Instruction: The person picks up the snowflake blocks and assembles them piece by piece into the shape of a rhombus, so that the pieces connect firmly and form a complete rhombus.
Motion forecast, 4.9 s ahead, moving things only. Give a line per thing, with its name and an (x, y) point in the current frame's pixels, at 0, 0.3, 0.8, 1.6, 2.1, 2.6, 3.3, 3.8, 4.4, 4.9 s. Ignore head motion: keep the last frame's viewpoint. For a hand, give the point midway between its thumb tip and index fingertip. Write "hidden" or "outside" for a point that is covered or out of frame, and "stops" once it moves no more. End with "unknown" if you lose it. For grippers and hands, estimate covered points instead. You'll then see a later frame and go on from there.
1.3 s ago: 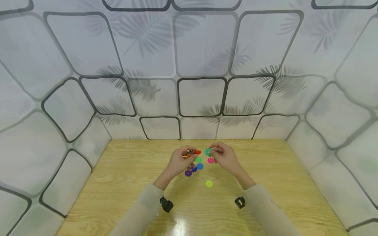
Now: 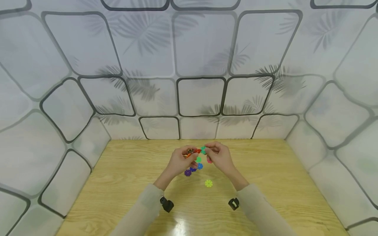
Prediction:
multicolored snowflake block assembly: (191, 152) (191, 152) (191, 151) (187, 167) stops
teal snowflake block: (203, 150) (203, 150) (202, 149) (200, 152) (197, 150) stops
right hand: (205, 148) (203, 148) (203, 147) (202, 150) (209, 147) (226, 155) (234, 164) (232, 168) stops

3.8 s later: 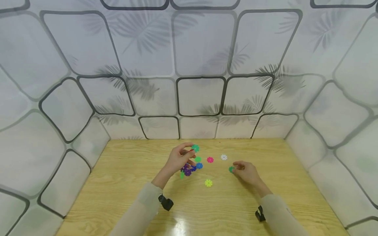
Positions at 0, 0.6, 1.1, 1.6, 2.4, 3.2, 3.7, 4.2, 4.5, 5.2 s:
teal snowflake block: (196, 148) (196, 148) (196, 149) (196, 149) (198, 151) (199, 152) (200, 153) stops
dark green snowflake block: (232, 169) (232, 169) (231, 169) (227, 162) (217, 153) (208, 151) stops
left hand: (195, 148) (195, 147) (195, 148) (195, 148) (197, 150) (198, 152) (198, 152) (199, 152) stops
right hand: (232, 167) (231, 169) (230, 167) (227, 160) (218, 153) (209, 151) stops

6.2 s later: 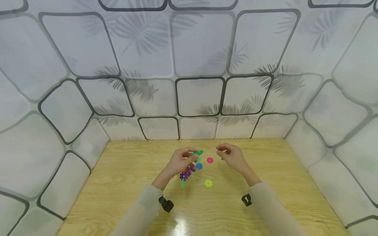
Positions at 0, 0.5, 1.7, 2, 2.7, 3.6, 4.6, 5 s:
white snowflake block: hidden (223, 157) (223, 157) (223, 158) (224, 160) (212, 150) (204, 149) (204, 150)
right hand: (216, 151) (223, 154) (223, 156) (223, 156) (225, 158) (214, 148) (204, 146) (205, 147)

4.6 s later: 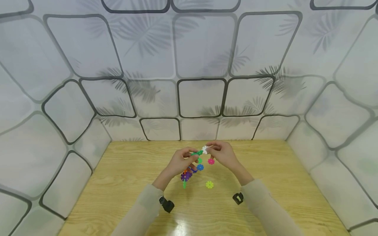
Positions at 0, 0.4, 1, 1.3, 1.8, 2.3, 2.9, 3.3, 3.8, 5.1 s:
teal snowflake block: (196, 154) (196, 154) (197, 157) (198, 162) (198, 166) (194, 164) stops
dark green snowflake block: (200, 153) (201, 153) (201, 155) (201, 158) (199, 160) (196, 158) stops
white snowflake block: (205, 150) (205, 150) (205, 152) (204, 152) (201, 154) (197, 153) stops
yellow snowflake block: (210, 185) (210, 185) (210, 185) (210, 185) (210, 185) (210, 185) (210, 185) (209, 184) (209, 183) (205, 162)
right hand: (206, 147) (206, 148) (206, 149) (205, 149) (203, 152) (208, 157) (211, 176) (209, 180) (209, 183) (207, 163)

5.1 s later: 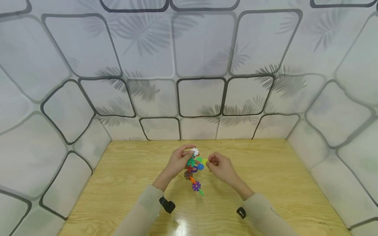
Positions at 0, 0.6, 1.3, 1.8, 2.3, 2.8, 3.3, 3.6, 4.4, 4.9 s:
yellow snowflake block: (205, 162) (201, 157) (201, 156) (201, 156) (196, 155) stops
right hand: (207, 163) (204, 158) (203, 159) (202, 159) (202, 159) (202, 160) (201, 162) (200, 165) stops

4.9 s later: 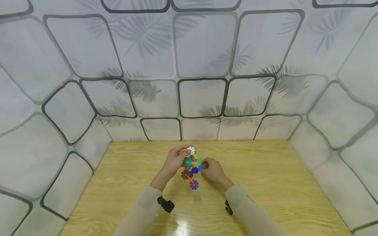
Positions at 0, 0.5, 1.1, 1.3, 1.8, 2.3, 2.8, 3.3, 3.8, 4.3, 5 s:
multicolored snowflake block assembly: (185, 174) (185, 173) (184, 172) (184, 172) (185, 172) (185, 172) (186, 172) (186, 172) (190, 174) (194, 177) (195, 177)
teal snowflake block: (188, 162) (186, 161) (186, 159) (186, 160) (186, 160) (187, 159) (188, 160) (188, 159) (190, 163) (190, 169) (190, 170)
white snowflake block: (191, 150) (190, 148) (189, 148) (189, 148) (189, 148) (190, 148) (190, 148) (190, 147) (190, 151) (184, 157) (183, 157)
light blue snowflake block: (201, 167) (202, 166) (203, 159) (203, 159) (200, 159) (199, 159) (198, 158) (198, 156) (199, 158) (197, 160) (195, 159)
left hand: (192, 147) (190, 146) (190, 145) (189, 145) (189, 146) (189, 145) (190, 145) (190, 146) (192, 148) (196, 156) (196, 158)
right hand: (201, 168) (202, 165) (202, 159) (202, 158) (201, 157) (199, 157) (198, 156) (198, 155) (200, 156) (198, 158) (209, 154)

